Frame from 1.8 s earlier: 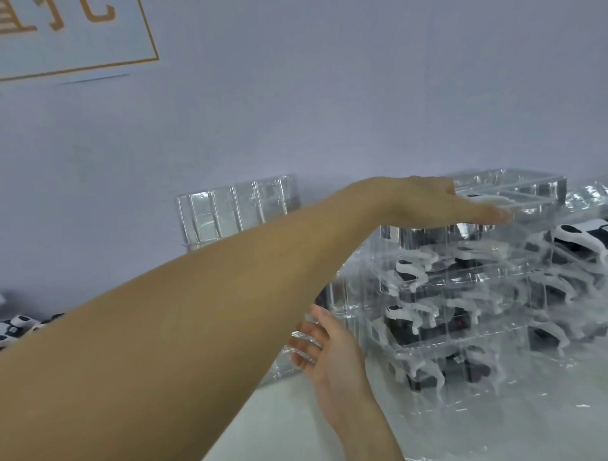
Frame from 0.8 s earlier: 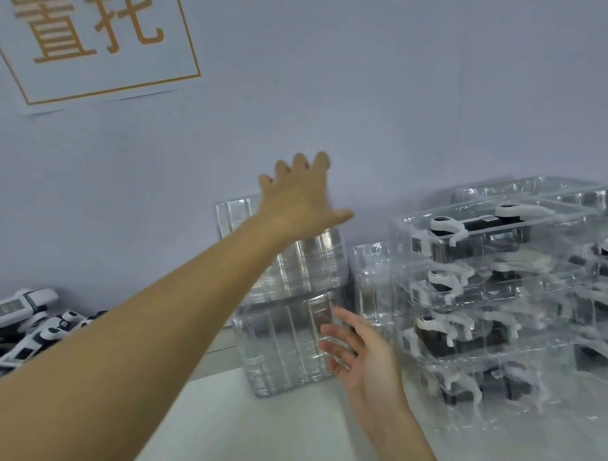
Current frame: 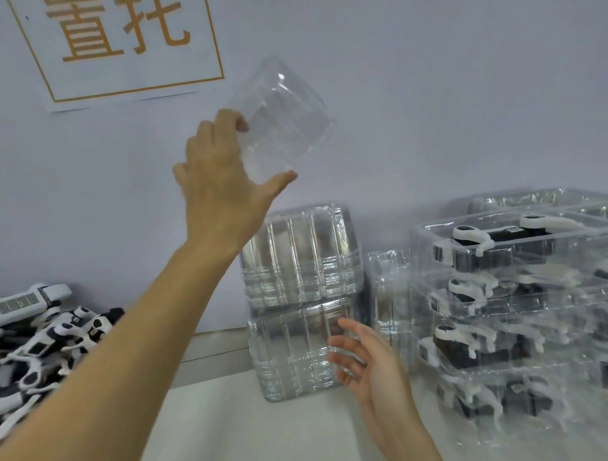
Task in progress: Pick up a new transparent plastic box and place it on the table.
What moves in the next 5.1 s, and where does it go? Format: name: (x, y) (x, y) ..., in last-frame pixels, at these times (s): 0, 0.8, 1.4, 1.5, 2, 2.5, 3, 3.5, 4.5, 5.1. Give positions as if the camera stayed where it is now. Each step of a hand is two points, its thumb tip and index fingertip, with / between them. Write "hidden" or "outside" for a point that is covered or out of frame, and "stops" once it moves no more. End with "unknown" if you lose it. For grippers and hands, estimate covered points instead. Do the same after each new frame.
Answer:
clear plastic tray: (280, 119) (198, 267) (219, 275) (219, 277) (207, 283) (212, 283) (212, 282) (216, 281) (225, 273) (185, 276)
clear plastic tray: (282, 122) (197, 270) (219, 278) (218, 279) (207, 286) (211, 285) (212, 285) (216, 284) (232, 277) (240, 276)
left hand: (296, 171)/(244, 131) (255, 302)/(181, 277) (250, 321)/(207, 275) (244, 320)/(207, 278) (234, 312)/(202, 280) (240, 323)/(205, 281) (236, 321)/(207, 284) (241, 313)/(207, 282) (250, 312)/(201, 262) (237, 318)/(166, 251)
right hand: (355, 329)/(336, 322) (245, 350)/(237, 328) (251, 339)/(237, 339) (252, 337)/(235, 340) (242, 339)/(229, 336) (246, 333)/(231, 339) (246, 335)/(235, 331) (247, 334)/(232, 332) (248, 318)/(239, 333) (267, 313)/(260, 323)

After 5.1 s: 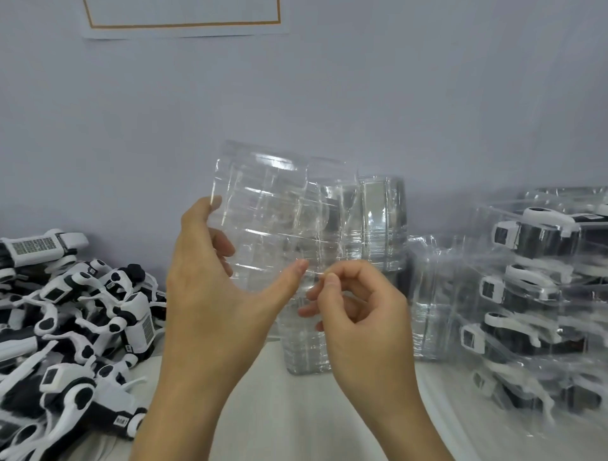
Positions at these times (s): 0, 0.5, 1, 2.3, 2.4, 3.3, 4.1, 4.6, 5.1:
clear plastic tray: (258, 217) (150, 209) (196, 231) (215, 232) (216, 231) (284, 225) (318, 275) (309, 328) (304, 410)
clear plastic tray: (309, 228) (375, 202) (367, 177) (338, 179) (336, 184) (339, 181) stops
left hand: (311, 270)/(227, 192) (199, 239)/(125, 195) (231, 279)/(174, 219) (247, 287)/(197, 222) (247, 286)/(197, 221) (291, 298)/(279, 203) (256, 251)/(234, 240) (261, 316)/(249, 300) (233, 353)/(216, 338)
right hand: (324, 276)/(320, 285) (402, 264)/(390, 273) (382, 231)/(372, 219) (342, 180)/(336, 194) (338, 180)/(332, 199) (379, 229)/(356, 227) (388, 279)/(390, 233) (358, 303)/(367, 260) (345, 353)/(362, 336)

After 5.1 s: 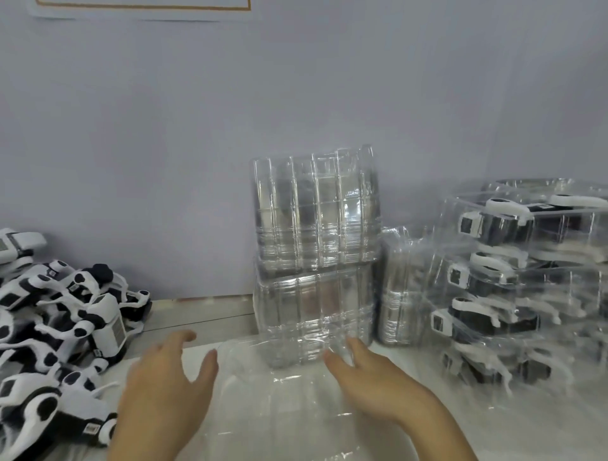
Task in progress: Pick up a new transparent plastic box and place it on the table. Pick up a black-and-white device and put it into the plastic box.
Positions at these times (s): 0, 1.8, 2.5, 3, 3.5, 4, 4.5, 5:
clear plastic tray: (285, 404) (290, 411) (284, 411) (277, 413) (277, 413) (277, 413) (277, 413) (285, 417)
black-and-white robot dog: (62, 409) (74, 433) (97, 351) (170, 305) (285, 290) (276, 310) (287, 316) (268, 349)
left hand: (211, 352)/(193, 338) (102, 366)/(61, 351) (96, 346)/(100, 320) (113, 287)/(114, 281) (214, 279)/(219, 262) (234, 300)/(245, 275) (226, 298)/(232, 294) (234, 361)/(248, 362)
right hand: (324, 345)/(340, 327) (319, 348)/(332, 336) (317, 349)/(330, 337) (309, 306)/(314, 299) (306, 284)/(294, 284) (307, 300)/(280, 303) (285, 333)/(285, 309) (263, 364)/(273, 349)

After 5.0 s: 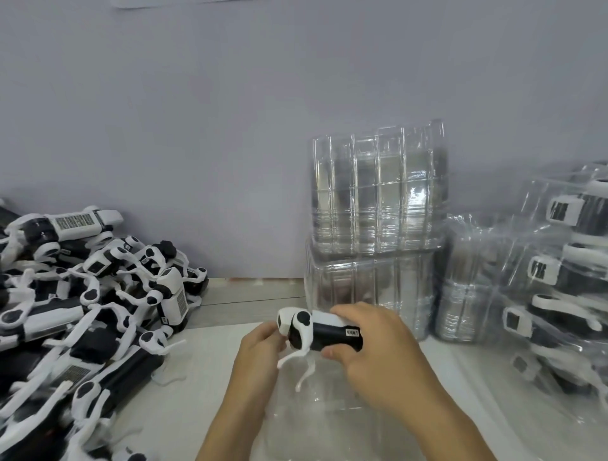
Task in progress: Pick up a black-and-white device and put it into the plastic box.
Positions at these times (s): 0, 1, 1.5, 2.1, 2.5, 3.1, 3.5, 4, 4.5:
black-and-white robot dog: (323, 331) (329, 347) (329, 346) (328, 355) (329, 350) (327, 360) (325, 358) (327, 361) (329, 365)
left hand: (288, 340)/(301, 342) (301, 318)/(308, 330) (285, 318)/(299, 340) (289, 339)/(295, 344) (291, 337)/(298, 337) (292, 355)/(296, 338) (291, 353)/(301, 337) (295, 352)/(302, 335) (309, 339)/(305, 327)
right hand: (318, 345)/(327, 331) (324, 357)/(324, 337) (321, 352)/(323, 333) (330, 357)/(328, 345) (324, 354)/(325, 336) (329, 358)/(325, 351) (287, 347)/(310, 365) (300, 359)/(302, 347) (316, 364)/(322, 380)

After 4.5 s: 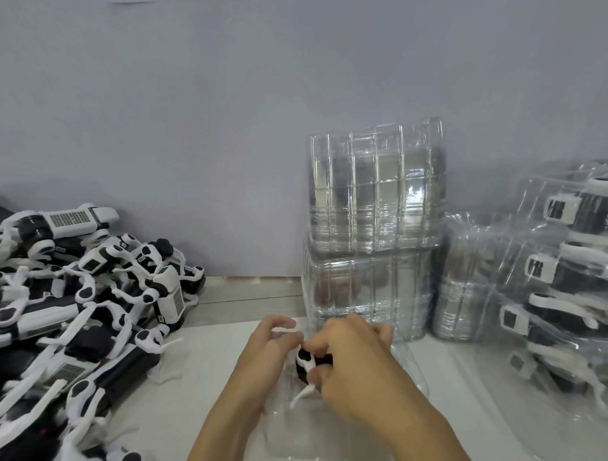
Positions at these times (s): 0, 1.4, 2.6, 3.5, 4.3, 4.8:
black-and-white robot dog: (326, 363) (338, 359) (347, 363) (350, 365) (337, 365) (331, 370)
left hand: (307, 338)/(302, 326) (307, 336)/(299, 323) (356, 339)/(359, 341) (351, 356)/(350, 346) (315, 342)/(310, 322) (313, 337)/(307, 323)
right hand: (313, 363)/(319, 378) (368, 353)/(379, 354) (353, 347)/(355, 343) (355, 341)/(353, 339) (346, 349)/(348, 341) (348, 371)/(305, 382)

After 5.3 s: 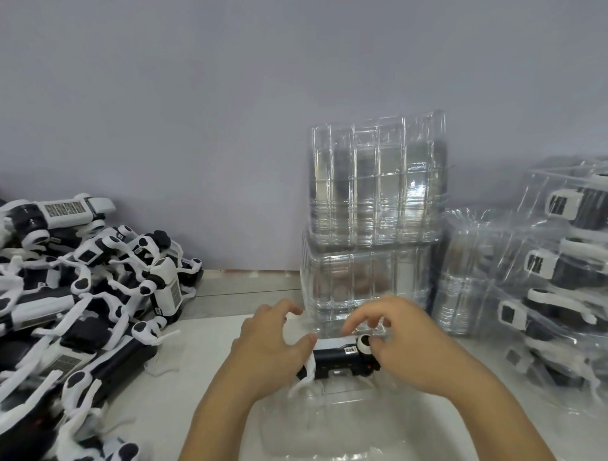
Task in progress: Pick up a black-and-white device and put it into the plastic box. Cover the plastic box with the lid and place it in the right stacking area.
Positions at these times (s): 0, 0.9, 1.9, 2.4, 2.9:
clear plastic tray: (337, 397) (340, 395) (274, 226) (332, 214) (417, 198)
black-and-white robot dog: (337, 356) (340, 359) (269, 223) (321, 203) (396, 173)
left hand: (315, 325)/(305, 305) (369, 437)/(359, 336) (308, 279)/(268, 205) unknown
right hand: (371, 338)/(338, 339) (368, 334)/(348, 332) (393, 269)/(381, 249) (301, 262)/(290, 238) (383, 296)/(360, 291)

